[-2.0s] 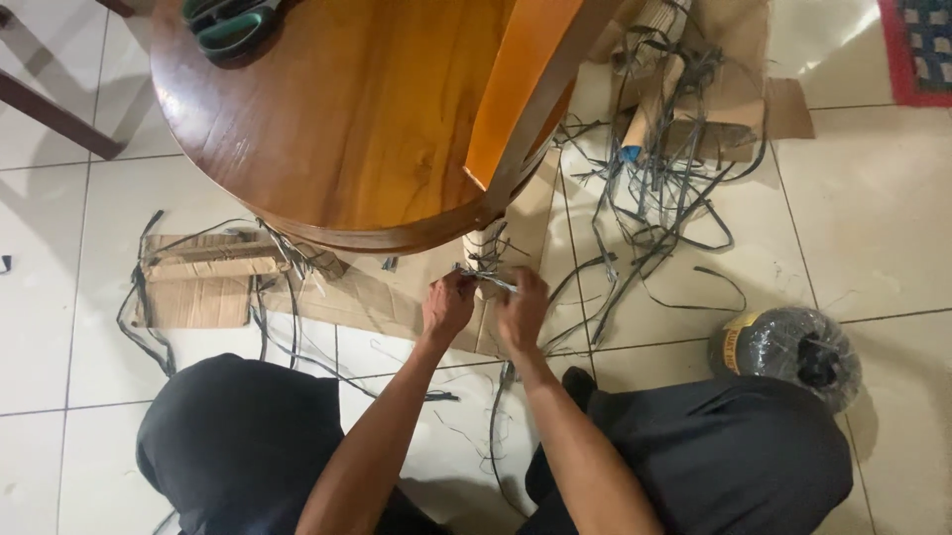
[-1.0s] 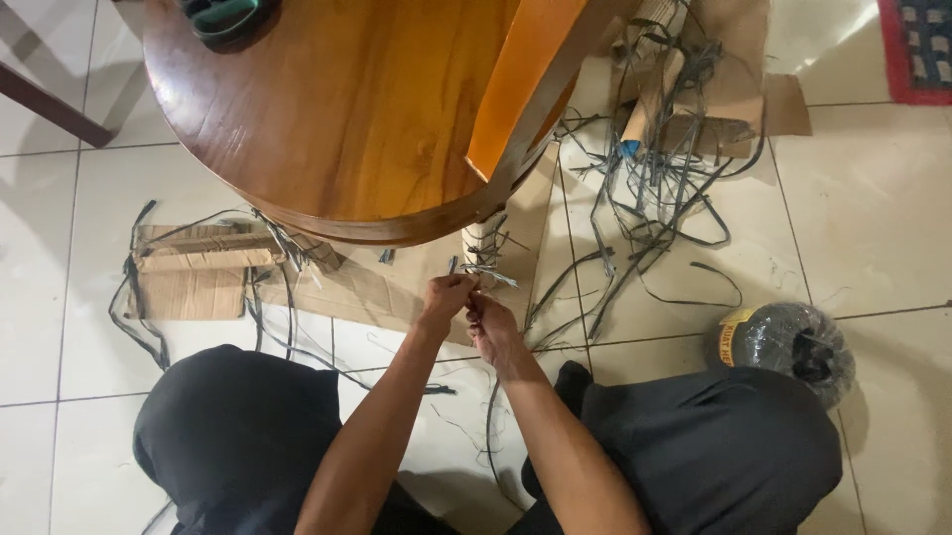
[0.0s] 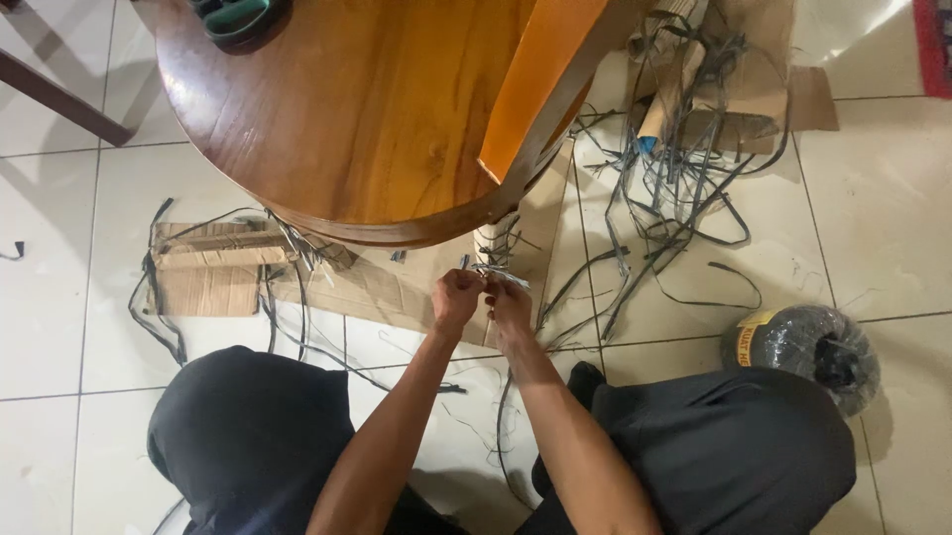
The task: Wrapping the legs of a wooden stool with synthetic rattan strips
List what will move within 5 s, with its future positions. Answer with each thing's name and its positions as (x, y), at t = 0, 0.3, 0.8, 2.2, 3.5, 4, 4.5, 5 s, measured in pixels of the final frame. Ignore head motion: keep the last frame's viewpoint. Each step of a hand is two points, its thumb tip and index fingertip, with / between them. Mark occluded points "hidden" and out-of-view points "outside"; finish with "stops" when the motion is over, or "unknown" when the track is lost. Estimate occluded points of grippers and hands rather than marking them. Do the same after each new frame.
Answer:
short grey rattan strip: (488, 279) (487, 278) (485, 272) (507, 280) stops
short dark rattan strip: hidden hidden hidden (444, 329) (487, 342) (496, 300) (484, 298) (485, 300)
left hand: (485, 284)/(477, 279) (482, 281)/(475, 280) (483, 280)/(477, 276) (383, 361)/(376, 355) (462, 351)/(463, 338) (491, 289)/(479, 286) (474, 306)/(470, 296) (486, 299)/(474, 287)
right hand: (494, 280)/(489, 281) (493, 279)/(487, 280) (495, 276)/(489, 279) (464, 339)/(461, 339) (521, 309)/(514, 309) (504, 303)/(512, 288) (496, 287)/(491, 277) (489, 283)/(485, 279)

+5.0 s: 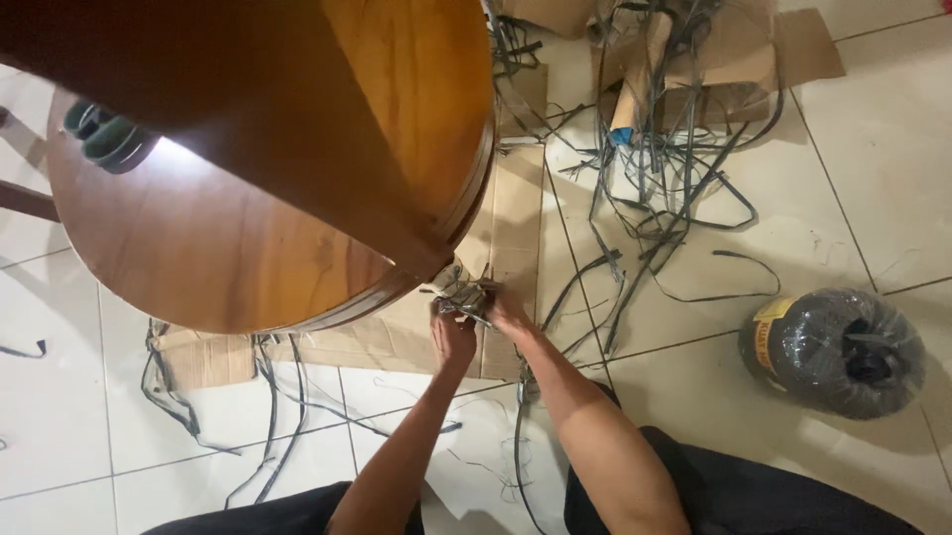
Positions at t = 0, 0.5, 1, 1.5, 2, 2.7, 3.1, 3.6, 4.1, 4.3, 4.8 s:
short dark rattan strip: (473, 315) (469, 308) (463, 310) (467, 341) (468, 343) (468, 343) (472, 332) (475, 340) (471, 340) (473, 342) (473, 331)
left hand: (471, 316)/(457, 305) (454, 311)/(453, 291) (450, 336)/(458, 333) (450, 355)/(461, 348) (458, 369)/(465, 360) (474, 361)/(475, 365) (463, 337)/(471, 322) (480, 322)/(475, 331) (467, 327)/(466, 333) stops
right hand: (477, 296)/(472, 291) (481, 288)/(474, 290) (506, 313)/(510, 297) (481, 342)/(471, 328) (476, 341)/(468, 335) (475, 349)/(463, 337) (472, 347)/(470, 349) (466, 347)/(467, 347) (467, 345)/(465, 351) (469, 348)/(468, 353) (471, 340)/(470, 343)

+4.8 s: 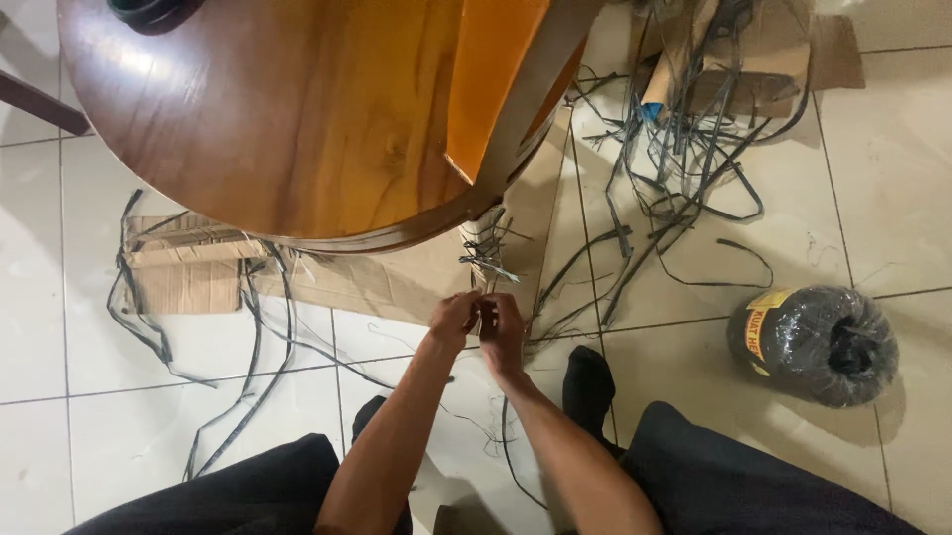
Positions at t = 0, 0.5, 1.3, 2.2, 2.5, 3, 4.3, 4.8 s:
left hand: (475, 292)/(475, 300) (432, 271)/(428, 276) (471, 279)/(466, 273) (473, 281)/(468, 288) (474, 285)/(471, 283) (478, 290)/(476, 282) stops
right hand: (481, 304)/(480, 307) (524, 294)/(529, 284) (491, 294)/(499, 308) (493, 281)/(495, 289) (477, 297)/(471, 298) (485, 289)/(491, 294) (488, 285)/(487, 286) (482, 282)/(487, 286)

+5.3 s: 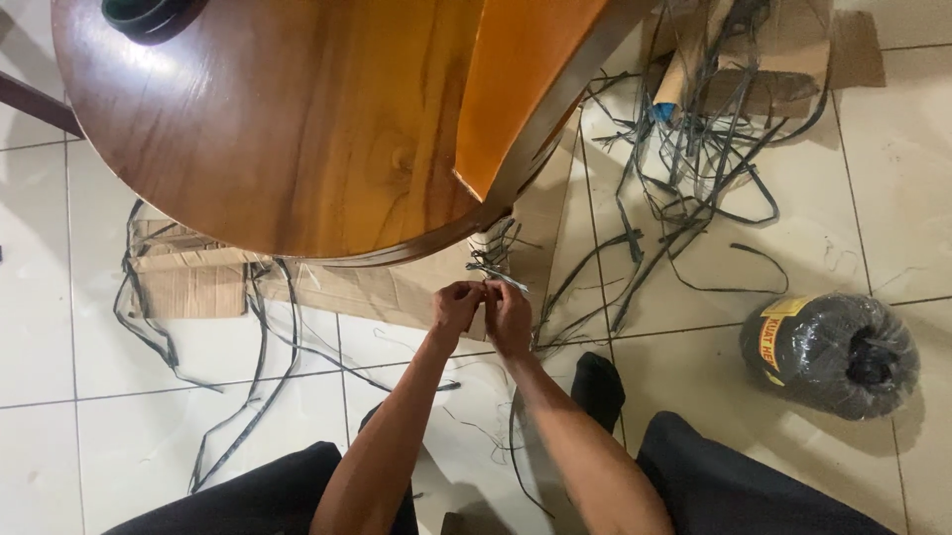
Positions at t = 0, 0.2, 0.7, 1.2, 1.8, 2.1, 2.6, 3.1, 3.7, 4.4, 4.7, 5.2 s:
short dark rattan strip: (486, 290) (485, 290) (488, 293) (484, 290) (498, 259) stops
left hand: (483, 292)/(481, 289) (483, 288)/(481, 290) (480, 286)/(479, 285) (464, 278)/(466, 282) (428, 288)/(428, 291) (330, 246)/(330, 243) (215, 248)/(220, 237) (222, 249)/(220, 246) (208, 236)/(211, 229) (197, 244)/(200, 235) (193, 242)/(198, 236) (188, 248)/(191, 240)
right hand: (487, 289)/(484, 284) (480, 298)/(482, 285) (484, 287)/(484, 291) (507, 291)/(508, 295) (568, 305)/(563, 302) (659, 241)/(638, 242) (610, 123)/(604, 105) (474, 141)/(425, 73) (482, 132)/(446, 52) (479, 121)/(442, 46) (498, 127)/(457, 45) (493, 114)/(452, 53)

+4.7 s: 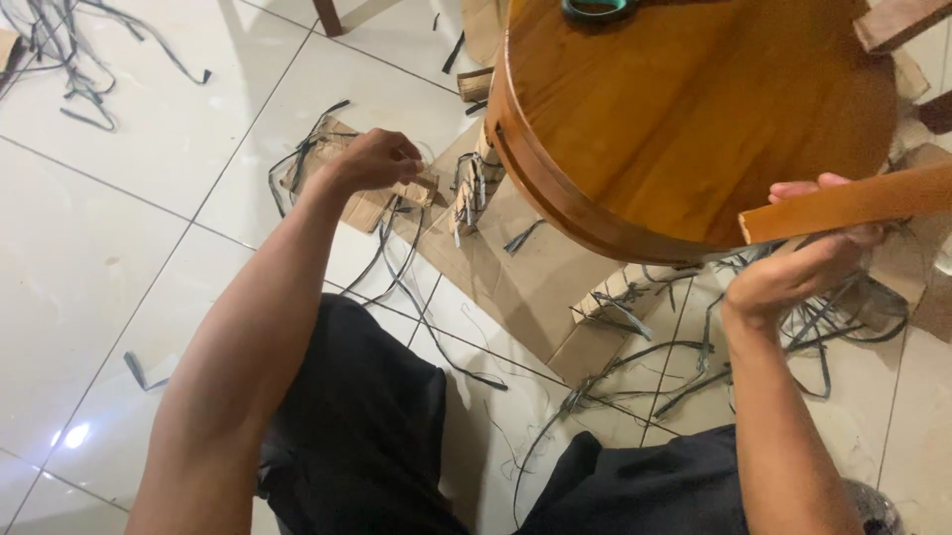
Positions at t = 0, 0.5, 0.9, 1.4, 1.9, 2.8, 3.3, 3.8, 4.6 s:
folded cardboard sleeve: (390, 178) (390, 178) (390, 178) (390, 178) (390, 178) (390, 178) (390, 178) (390, 178) (382, 137)
long dark rattan strip: (522, 236) (522, 236) (522, 236) (510, 248) (519, 251) (554, 335) (543, 315) (549, 260) (513, 276)
left hand: (418, 167)/(417, 164) (416, 169)/(414, 164) (454, 229)/(447, 229) (539, 255)/(547, 240) (515, 265)/(510, 269) (487, 425)/(493, 421) (517, 359)/(520, 355) (508, 294)/(515, 290) (463, 175)/(469, 170)
right hand: (848, 247)/(827, 182) (856, 239)/(833, 187) (882, 234)/(836, 173) (790, 198)/(804, 177) (770, 192)/(800, 162) (810, 207)/(854, 178) (817, 203)/(849, 177) (788, 193)/(825, 176) (785, 260)/(820, 261)

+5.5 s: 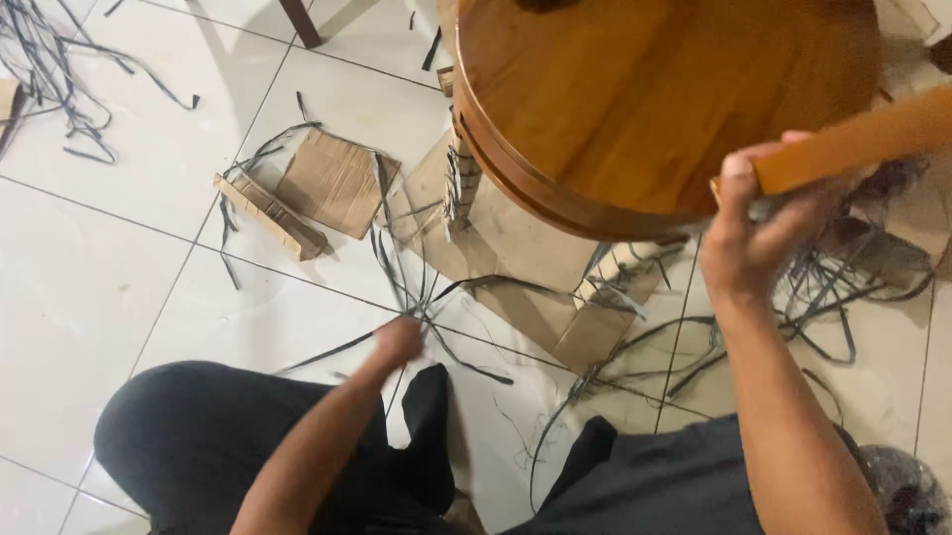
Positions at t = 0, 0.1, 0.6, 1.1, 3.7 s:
long dark rattan strip: (416, 275) (428, 309) (487, 350) (483, 365) (483, 365)
long curved grey rattan strip: (394, 290) (394, 290) (394, 290) (414, 313) (424, 312)
left hand: (421, 342)/(411, 338) (454, 370)/(446, 369) (519, 414)/(527, 410) (428, 327)/(416, 326) (738, 279)/(761, 274)
right hand: (745, 168)/(791, 136) (746, 164)/(787, 135) (730, 163)/(764, 142) (737, 158)/(733, 149) (740, 138)/(730, 140)

